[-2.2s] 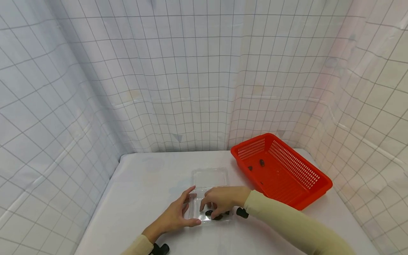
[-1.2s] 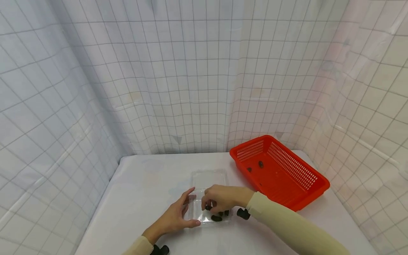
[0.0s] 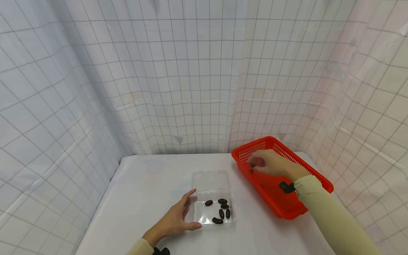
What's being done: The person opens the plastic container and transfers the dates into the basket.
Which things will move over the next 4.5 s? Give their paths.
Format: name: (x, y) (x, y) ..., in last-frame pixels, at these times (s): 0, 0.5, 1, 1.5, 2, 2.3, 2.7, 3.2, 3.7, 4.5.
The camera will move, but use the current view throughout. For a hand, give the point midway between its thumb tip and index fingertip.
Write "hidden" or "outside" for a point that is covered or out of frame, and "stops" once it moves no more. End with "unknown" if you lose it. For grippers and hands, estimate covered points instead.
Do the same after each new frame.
dark brown date: (253, 165) (258, 165) (262, 182) stops
dark brown date: (209, 203) (209, 203) (209, 203) (209, 203) (209, 203) (209, 203) (209, 203) (209, 203) (209, 203) (207, 212)
right hand: (245, 167) (252, 167) (254, 166) (252, 165) (243, 168) (235, 171) (223, 183) (212, 197) (203, 207) (200, 213)

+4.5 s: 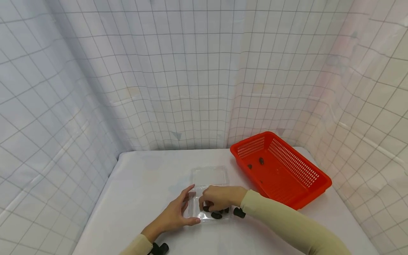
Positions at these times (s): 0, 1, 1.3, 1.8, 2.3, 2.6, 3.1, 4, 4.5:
dark brown date: (206, 208) (218, 189) (222, 183) (228, 178) (236, 172) (242, 168) (251, 162) (259, 159) (258, 173)
right hand: (199, 210) (212, 190) (215, 185) (221, 179) (229, 174) (235, 170) (244, 164) (252, 162) (250, 161)

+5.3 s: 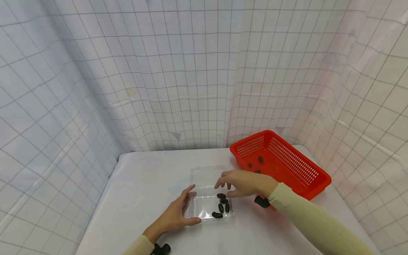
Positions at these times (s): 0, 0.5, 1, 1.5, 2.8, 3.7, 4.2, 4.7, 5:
dark brown date: (217, 215) (217, 215) (215, 214) (212, 212) (213, 203) (218, 192) (224, 186) (230, 180) (236, 177)
right hand: (215, 193) (208, 210) (208, 214) (206, 213) (207, 205) (212, 195) (218, 189) (224, 183) (229, 179)

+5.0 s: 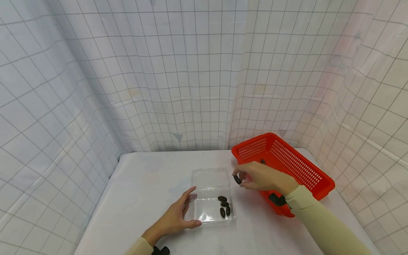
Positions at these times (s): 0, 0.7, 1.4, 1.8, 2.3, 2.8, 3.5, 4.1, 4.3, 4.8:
dark brown date: (237, 179) (254, 169) (266, 166) (263, 177) stops
dark brown date: (224, 204) (224, 204) (224, 204) (224, 204) (224, 204) (224, 204) (220, 208) (217, 211) (215, 210) (214, 207)
right hand: (231, 182) (246, 171) (258, 168) (261, 168) (255, 169) (229, 188) (214, 207) (208, 212) stops

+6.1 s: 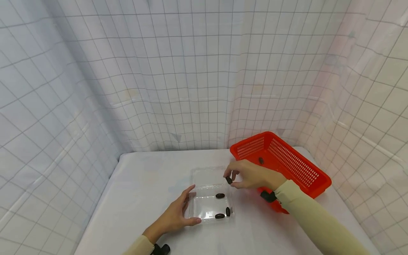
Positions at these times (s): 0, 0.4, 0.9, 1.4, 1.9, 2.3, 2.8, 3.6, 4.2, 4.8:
dark brown date: (229, 180) (236, 173) (244, 165) (249, 159) (252, 155) (258, 166) stops
dark brown date: (220, 196) (220, 196) (220, 196) (220, 196) (220, 196) (220, 196) (220, 196) (220, 196) (209, 208) (208, 212)
right hand: (222, 182) (229, 175) (236, 166) (242, 161) (245, 156) (248, 155) (239, 160) (210, 201) (201, 206) (201, 213)

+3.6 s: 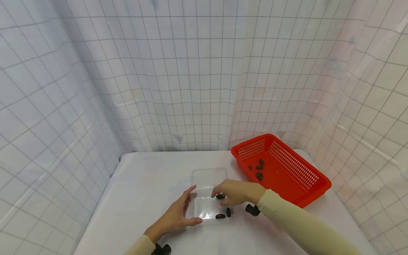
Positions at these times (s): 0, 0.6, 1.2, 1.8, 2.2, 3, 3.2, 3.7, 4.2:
dark brown date: (221, 196) (210, 208) (209, 212) (209, 207) (210, 198) (218, 190) (220, 189) (224, 185) (230, 179)
right hand: (210, 201) (202, 206) (202, 213) (202, 208) (204, 200) (211, 192) (213, 191) (217, 186) (223, 181)

